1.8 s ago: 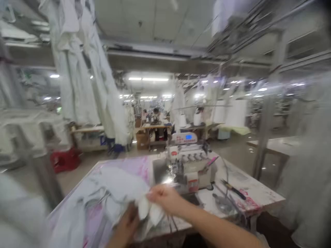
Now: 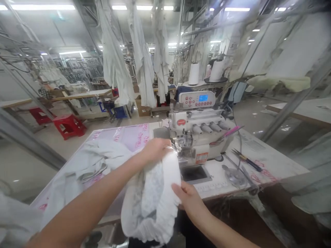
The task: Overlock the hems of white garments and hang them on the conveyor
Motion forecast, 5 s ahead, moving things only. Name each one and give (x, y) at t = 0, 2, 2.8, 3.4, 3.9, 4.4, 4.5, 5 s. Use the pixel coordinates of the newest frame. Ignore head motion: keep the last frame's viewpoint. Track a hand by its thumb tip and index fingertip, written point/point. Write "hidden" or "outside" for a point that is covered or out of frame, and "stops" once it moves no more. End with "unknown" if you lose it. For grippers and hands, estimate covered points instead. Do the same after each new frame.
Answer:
white garment with elastic waistband: (137, 186) (148, 193) (146, 190) (149, 175) (145, 172) (143, 211) (144, 209) (147, 207)
right hand: (170, 182)/(169, 188) outside (187, 239)/outside (184, 188)/(185, 196) (180, 165)/(182, 171) outside outside outside

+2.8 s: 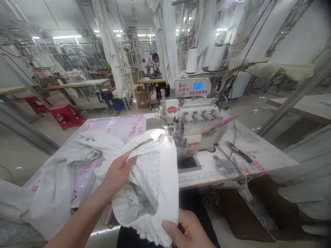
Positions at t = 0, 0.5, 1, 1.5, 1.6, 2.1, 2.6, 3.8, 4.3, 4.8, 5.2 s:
white garment with elastic waistband: (129, 176) (134, 162) (131, 160) (124, 195) (125, 193) (130, 192) (125, 181) (124, 194) (120, 175) (127, 184) (130, 170)
left hand: (137, 155)/(140, 148) (139, 129)/(142, 126) (153, 173)/(145, 183) outside outside (142, 179)/(140, 184) (118, 148)/(121, 147) unknown
right hand: (165, 221)/(165, 235) (168, 176)/(169, 183) (167, 154)/(169, 160) outside (165, 238)/outside (169, 230)/outside (166, 217)/(171, 236) (163, 213)/(168, 230) (168, 231)/outside (167, 228)/outside (169, 179)/(177, 192)

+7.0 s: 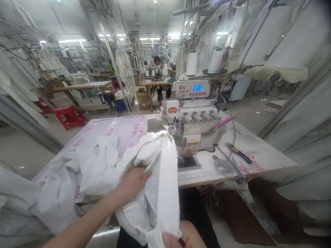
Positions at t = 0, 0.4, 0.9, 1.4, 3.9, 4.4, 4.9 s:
white garment with elastic waistband: (127, 172) (131, 173) (137, 160) (136, 151) (131, 181) (127, 182) (125, 172)
left hand: (151, 170)/(149, 173) (142, 152)/(142, 160) (144, 124)/(145, 131) (162, 161)/(155, 168) unknown

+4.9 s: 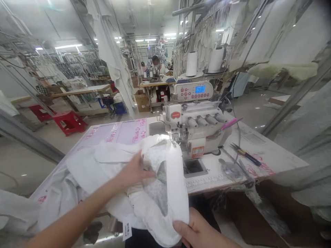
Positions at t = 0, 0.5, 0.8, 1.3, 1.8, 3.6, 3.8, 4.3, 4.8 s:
white garment with elastic waistband: (129, 186) (138, 181) (138, 173) (137, 166) (129, 169) (135, 185) (136, 177) (135, 171) (134, 186)
right hand: (177, 225)/(184, 243) (179, 228)/(180, 240) (176, 206)/(183, 226) (174, 177)/(183, 194) (177, 172)/(190, 187) (183, 222)/(188, 238) (179, 193)/(185, 209) (177, 181)/(183, 194) (177, 218)/(180, 240)

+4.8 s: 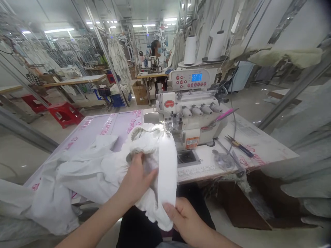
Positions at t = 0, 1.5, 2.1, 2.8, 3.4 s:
white garment with elastic waistband: (124, 172) (121, 151) (106, 156) (97, 161) (94, 180)
dark-handled thread snips: (239, 146) (239, 146) (238, 145) (174, 141) (212, 146)
left hand: (155, 164)/(147, 153) (151, 155)/(165, 141) (138, 139)/(149, 136) (137, 157)/(147, 142) (133, 208)/(139, 194)
right hand: (165, 202)/(168, 221) (166, 155)/(164, 164) (242, 148)/(240, 148) (172, 143)/(171, 135) (210, 151)/(210, 140)

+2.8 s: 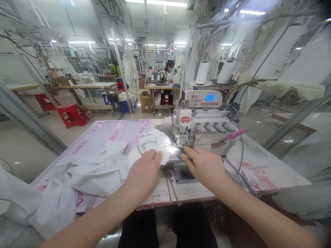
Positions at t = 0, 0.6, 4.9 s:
white garment with elastic waistband: (114, 169) (111, 188) hidden
dark-handled thread snips: (188, 156) (224, 166) hidden
left hand: (152, 168)/(161, 153) (148, 224)/(154, 209) unknown
right hand: (186, 157)/(185, 149) (223, 169)/(222, 158) unknown

